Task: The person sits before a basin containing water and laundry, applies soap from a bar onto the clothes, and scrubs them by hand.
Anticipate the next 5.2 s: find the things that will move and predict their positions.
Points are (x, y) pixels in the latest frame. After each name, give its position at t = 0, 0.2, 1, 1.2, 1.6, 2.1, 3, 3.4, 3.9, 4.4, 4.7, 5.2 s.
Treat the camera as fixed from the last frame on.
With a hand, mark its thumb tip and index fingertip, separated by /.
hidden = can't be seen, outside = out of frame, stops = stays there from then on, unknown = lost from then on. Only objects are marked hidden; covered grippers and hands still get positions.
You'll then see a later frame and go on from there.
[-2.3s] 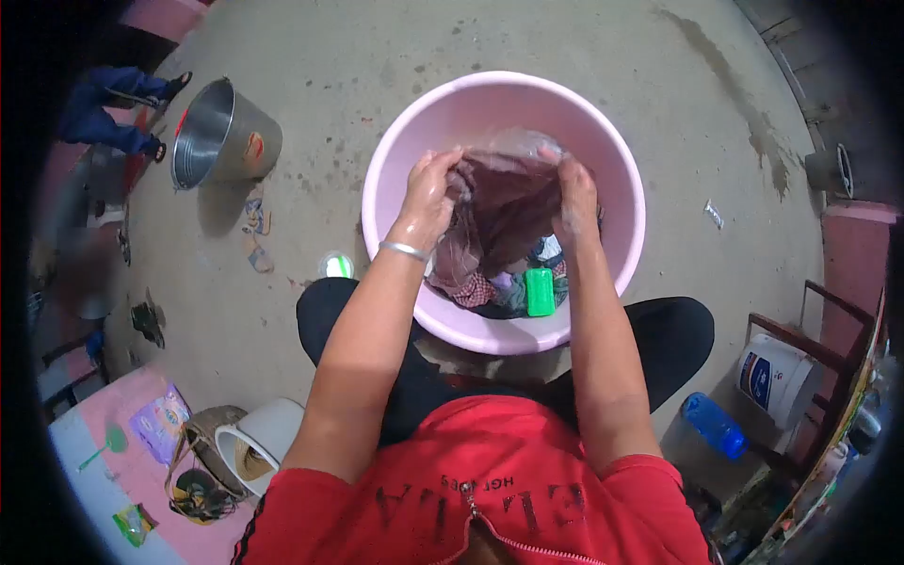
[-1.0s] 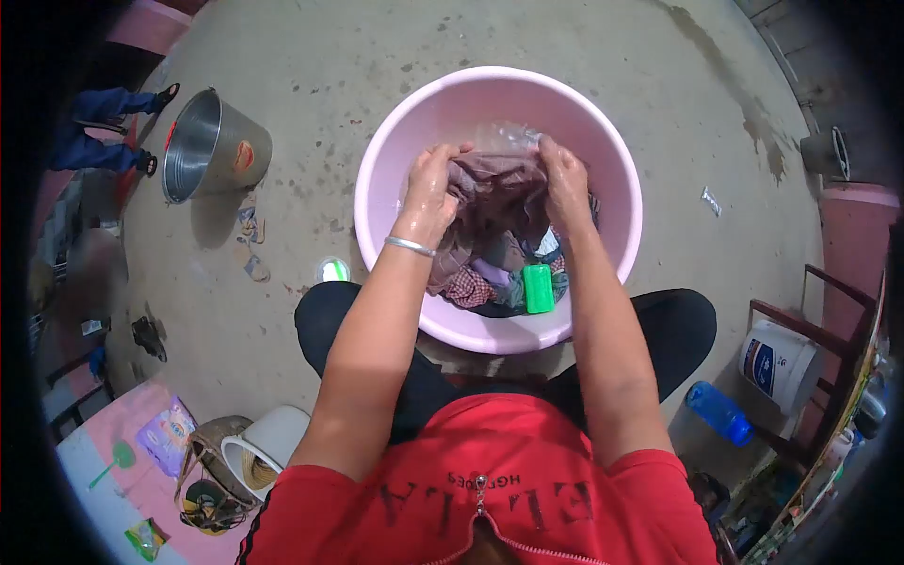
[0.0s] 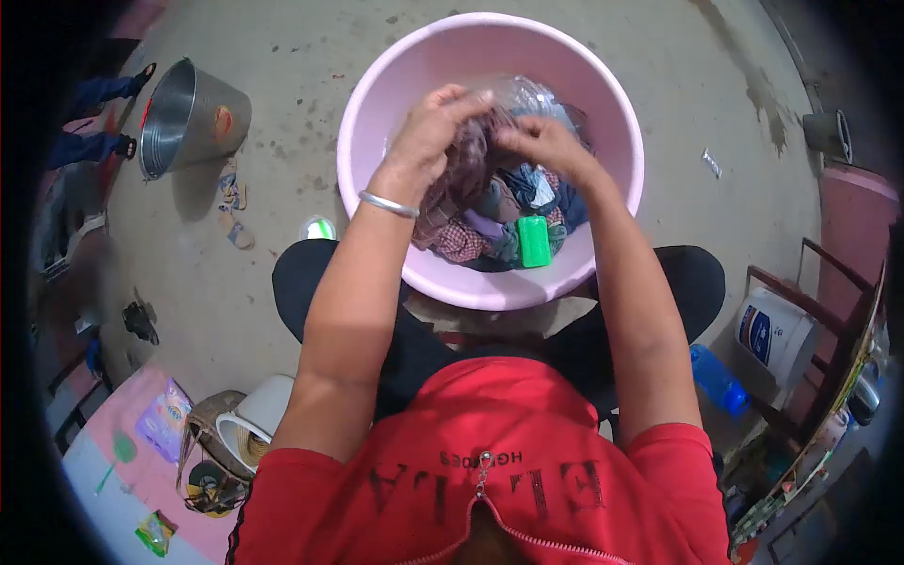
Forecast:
brown garment with white waistband: (466, 158) (485, 143) (498, 158) (501, 155) (484, 139) (504, 153) (391, 185) (476, 181) (485, 180) (488, 177) (473, 154) (461, 171)
left hand: (489, 105)/(489, 103) (450, 92)/(455, 92) (505, 106)/(515, 115) (512, 122)/(500, 125) (452, 92)/(449, 94) (428, 126)/(448, 124) (362, 106)/(373, 116) (402, 154)/(398, 150) (466, 113)/(470, 125) (485, 158)/(481, 152) (417, 101)/(423, 101) (438, 122)/(450, 128)
right hand: (506, 131)/(510, 138) (513, 116)/(511, 115) (520, 62)/(515, 80) (521, 111)/(501, 131) (523, 123)/(506, 104) (434, 133)/(435, 141) (436, 192)/(438, 189) (562, 127)/(554, 126) (482, 105)/(489, 121) (497, 112)/(496, 127) (517, 141)/(515, 121) (445, 113)/(454, 118)

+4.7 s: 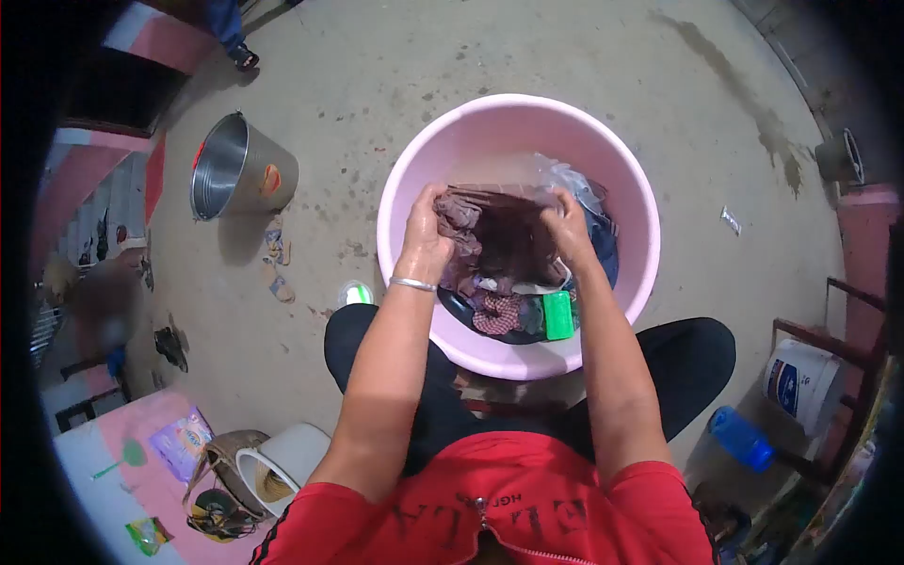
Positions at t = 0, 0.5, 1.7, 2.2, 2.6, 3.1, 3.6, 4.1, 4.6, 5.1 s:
brown garment with white waistband: (497, 233) (486, 249) (498, 254) (496, 235) (507, 217) (505, 235) (513, 241) (493, 229) (484, 249) (522, 221)
left hand: (447, 184)/(452, 184) (467, 203)/(477, 209) (479, 208)/(486, 214) (488, 163)/(502, 171) (487, 184)/(500, 188) (501, 182)/(516, 189) (478, 213)/(468, 199) (470, 164)/(483, 168) (478, 159)/(493, 169) (490, 172)/(500, 180)
right hand: (537, 220)/(535, 201) (471, 196)/(480, 200) (486, 195)/(493, 210) (511, 202)/(510, 217) (516, 172)/(524, 179) (494, 173)/(498, 185) (569, 237)/(570, 213) (506, 184)/(500, 184) (477, 166)/(485, 181) (549, 177)/(547, 177)

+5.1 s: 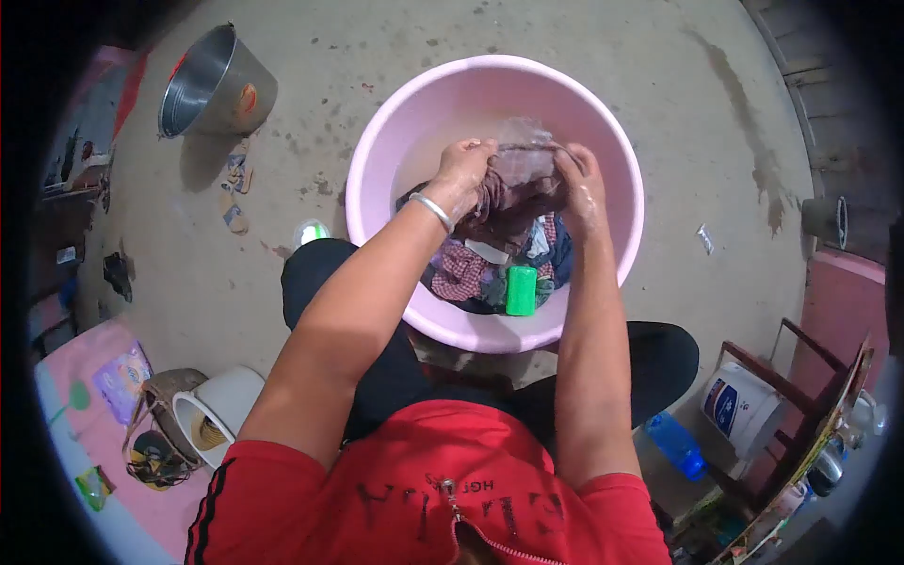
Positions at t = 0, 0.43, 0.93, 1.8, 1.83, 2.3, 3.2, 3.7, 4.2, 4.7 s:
brown garment with white waistband: (514, 191) (494, 223) (515, 197) (479, 225) (481, 224) (505, 209) (510, 208) (560, 210) (512, 188) (483, 235)
left hand: (493, 132)/(499, 143) (497, 132)/(512, 139) (536, 167)/(526, 158) (498, 140)/(503, 150) (496, 137)/(504, 149) (531, 161)/(524, 166) (522, 131)/(520, 151) (556, 205)/(553, 196) (495, 134)/(500, 134) (494, 130)/(505, 151)
right hand: (555, 153)/(551, 153) (502, 118)/(504, 138) (539, 150)/(532, 164) (489, 139)/(488, 154) (493, 140)/(491, 154) (540, 213)/(546, 208) (530, 163)/(531, 174) (610, 165)/(600, 180) (548, 150)/(550, 154) (499, 141)/(494, 157)

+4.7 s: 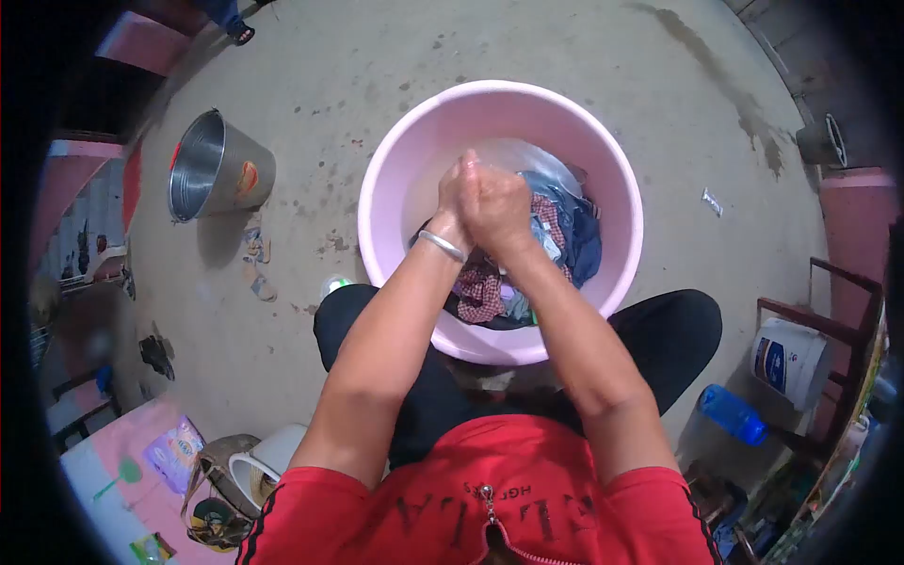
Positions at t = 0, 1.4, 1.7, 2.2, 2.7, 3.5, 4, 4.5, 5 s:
brown garment with white waistband: (483, 251) (494, 219) (481, 220) (511, 233) (503, 222) (489, 228) (508, 232) (500, 230) (509, 236)
left hand: (471, 155)/(485, 171) (470, 158)/(472, 177) (441, 163)/(455, 174) (459, 165)/(471, 175) (487, 199)/(481, 198) (479, 174)/(488, 181) (444, 174)/(461, 179) (496, 179)/(513, 181) (445, 172)/(461, 176)
right hand: (472, 164)/(475, 180) (509, 162)/(509, 181) (498, 167)/(503, 179) (433, 186)/(437, 193) (525, 172)/(522, 181) (502, 171)/(501, 177) (453, 192)/(461, 192) (498, 152)/(497, 172) (442, 202)/(455, 203)

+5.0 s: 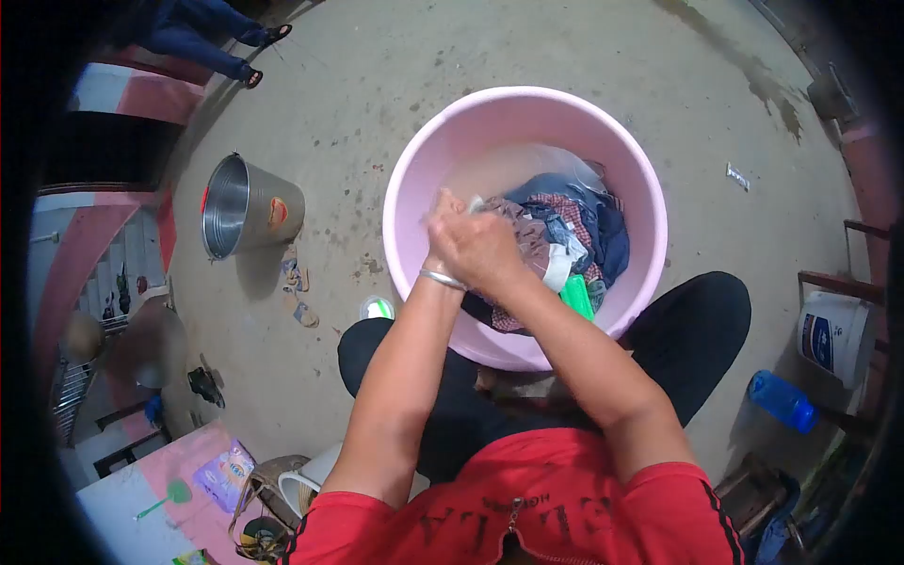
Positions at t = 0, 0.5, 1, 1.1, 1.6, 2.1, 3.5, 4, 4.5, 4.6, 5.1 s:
brown garment with white waistband: (523, 240) (515, 242) (513, 228) (517, 231) (507, 220) (530, 198) (515, 243) (494, 216) (527, 218) (526, 223) (496, 215)
left hand: (453, 186)/(469, 187) (503, 192)/(517, 200) (473, 185)/(490, 187) (502, 213)/(499, 200) (463, 187)/(466, 186) (474, 172)/(499, 175) (503, 199)/(511, 212) (448, 182)/(449, 182) (457, 181)/(475, 182) (463, 181)/(480, 184) (451, 167)/(450, 180)
right hand: (447, 216)/(462, 214) (511, 155)/(515, 173) (529, 180)/(522, 190) (528, 179)/(523, 192) (540, 167)/(534, 172) (472, 170)/(479, 175) (508, 152)/(517, 177) (519, 165)/(514, 177) (456, 208)/(469, 199) (469, 190)/(480, 186) (530, 220)/(538, 211)

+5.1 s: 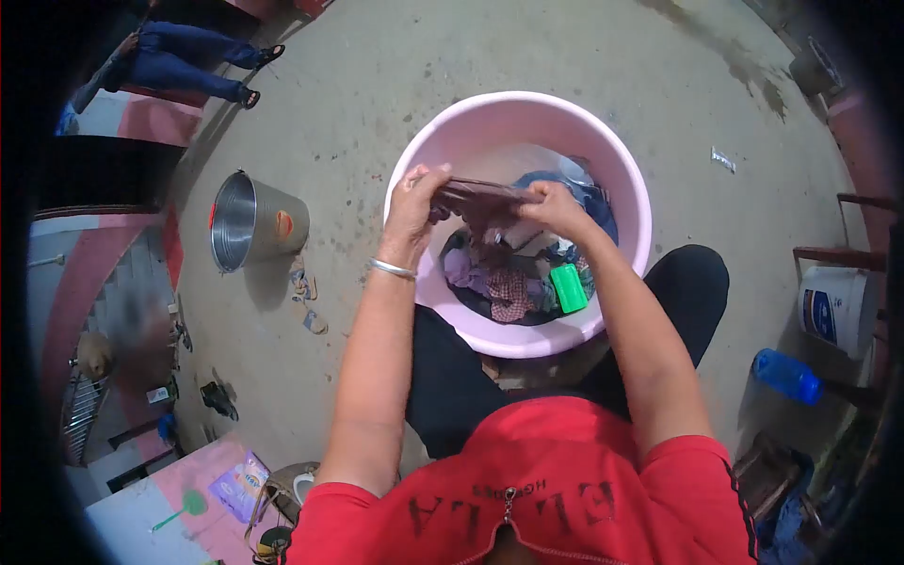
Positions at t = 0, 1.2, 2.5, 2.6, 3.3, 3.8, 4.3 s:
brown garment with white waistband: (483, 209) (500, 220) (503, 228) (515, 225) (504, 244) (509, 225) (514, 215)
left hand: (439, 168)/(439, 180) (474, 175)/(478, 175) (482, 161)/(496, 186) (499, 165)/(508, 193) (478, 171)/(493, 185) (481, 156)/(489, 178) (481, 162)/(490, 170)
right hand: (516, 212)/(523, 204) (541, 207)/(542, 198) (512, 200)/(527, 211) (527, 198)/(537, 207) (479, 173)/(490, 188) (524, 190)/(532, 208) (518, 181)/(528, 183)

